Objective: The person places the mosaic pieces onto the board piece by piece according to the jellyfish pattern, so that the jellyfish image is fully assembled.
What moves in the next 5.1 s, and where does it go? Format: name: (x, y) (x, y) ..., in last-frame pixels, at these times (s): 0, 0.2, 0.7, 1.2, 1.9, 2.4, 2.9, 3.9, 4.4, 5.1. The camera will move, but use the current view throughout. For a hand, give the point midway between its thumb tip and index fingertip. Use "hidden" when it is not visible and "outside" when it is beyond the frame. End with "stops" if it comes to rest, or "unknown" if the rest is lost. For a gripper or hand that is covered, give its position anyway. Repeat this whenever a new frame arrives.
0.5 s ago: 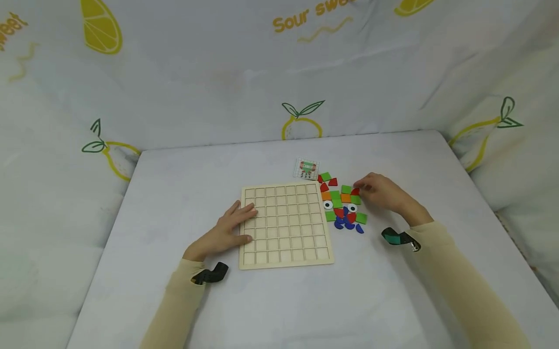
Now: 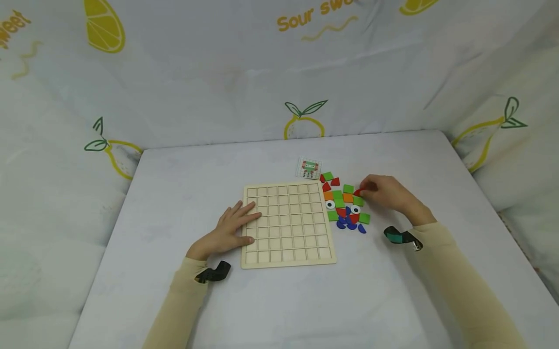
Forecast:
red quarter-circle tile: (358, 192) (362, 182) (347, 169) (322, 170) (305, 189) (304, 198) stops
jellyfish pattern card: (308, 169) (308, 169) (308, 169) (308, 169) (308, 169) (308, 169) (308, 169) (283, 159) stops
right hand: (368, 191) (369, 183) (355, 168) (331, 168) (311, 188) (310, 195) (314, 178) (287, 164) (306, 154) (353, 178)

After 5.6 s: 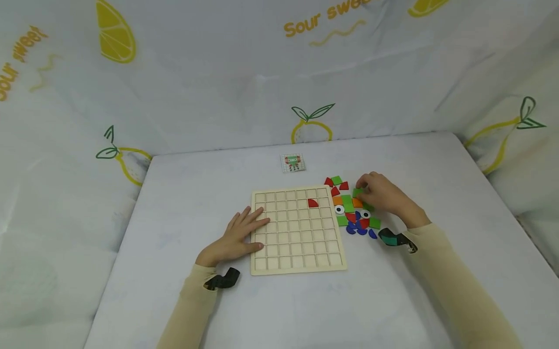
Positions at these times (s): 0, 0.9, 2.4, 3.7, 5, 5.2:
green square tile: (357, 193) (314, 180) (301, 204) stops
green square tile: (336, 180) (336, 180) (336, 180) (336, 180) (332, 170) (323, 172)
right hand: (364, 193) (321, 178) (306, 202) (343, 172) (342, 169) (333, 171)

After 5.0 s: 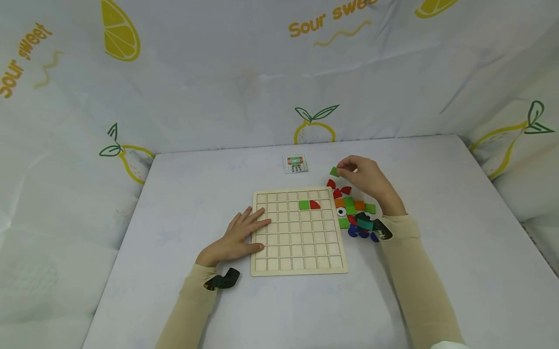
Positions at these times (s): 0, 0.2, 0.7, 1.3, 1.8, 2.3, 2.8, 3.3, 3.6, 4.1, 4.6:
green square tile: (335, 172) (326, 173) (305, 184) (296, 193) (292, 202) (288, 211) (293, 203) stops
right hand: (345, 171) (336, 172) (314, 184) (304, 192) (298, 201) (294, 209) (298, 200) (299, 203) (304, 192) (343, 185) (356, 199)

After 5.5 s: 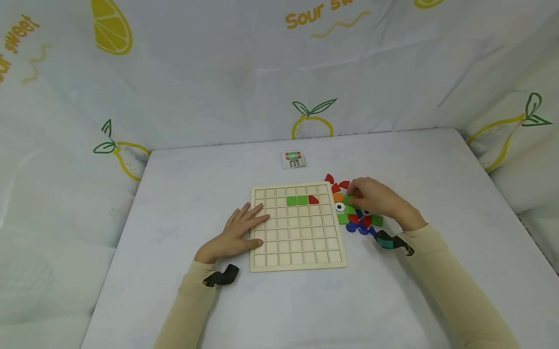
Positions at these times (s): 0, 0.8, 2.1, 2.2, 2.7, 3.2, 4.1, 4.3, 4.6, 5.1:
green square tile: (348, 200) (297, 177) (281, 202) stops
red quarter-circle tile: (344, 184) (344, 184) (344, 184) (344, 184) (344, 184) (344, 184) (342, 175) (327, 171) (295, 179) (267, 194)
right hand: (355, 200) (305, 177) (286, 199) (285, 197) (313, 177) (345, 181) (347, 175) (332, 171) (304, 180) (274, 193)

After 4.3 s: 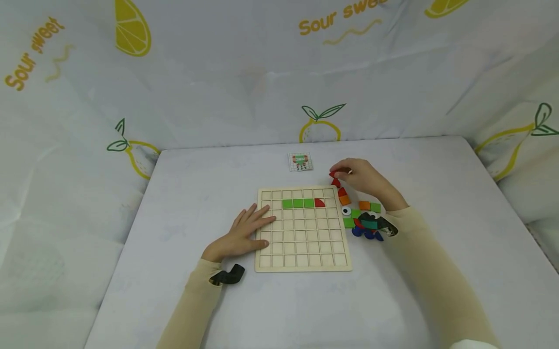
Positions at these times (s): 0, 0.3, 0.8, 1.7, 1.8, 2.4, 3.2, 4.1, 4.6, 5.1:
red quarter-circle tile: (335, 174) (303, 181) (275, 196) (277, 205) stops
right hand: (340, 175) (311, 183) (282, 194) (282, 203) (282, 203) (286, 192) (329, 177) (353, 188) (354, 198) (353, 199)

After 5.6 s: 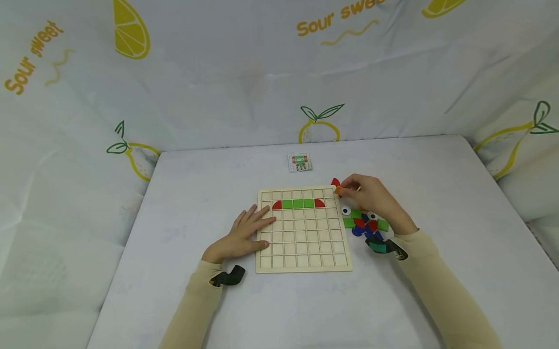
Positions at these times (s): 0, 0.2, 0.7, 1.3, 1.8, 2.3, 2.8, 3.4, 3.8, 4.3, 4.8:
orange square tile: (340, 191) (329, 195) (321, 212) stops
right hand: (347, 192) (338, 196) (329, 210) (330, 210) (356, 191) (370, 196) (361, 194) (359, 197) (350, 194) (350, 199) (342, 202)

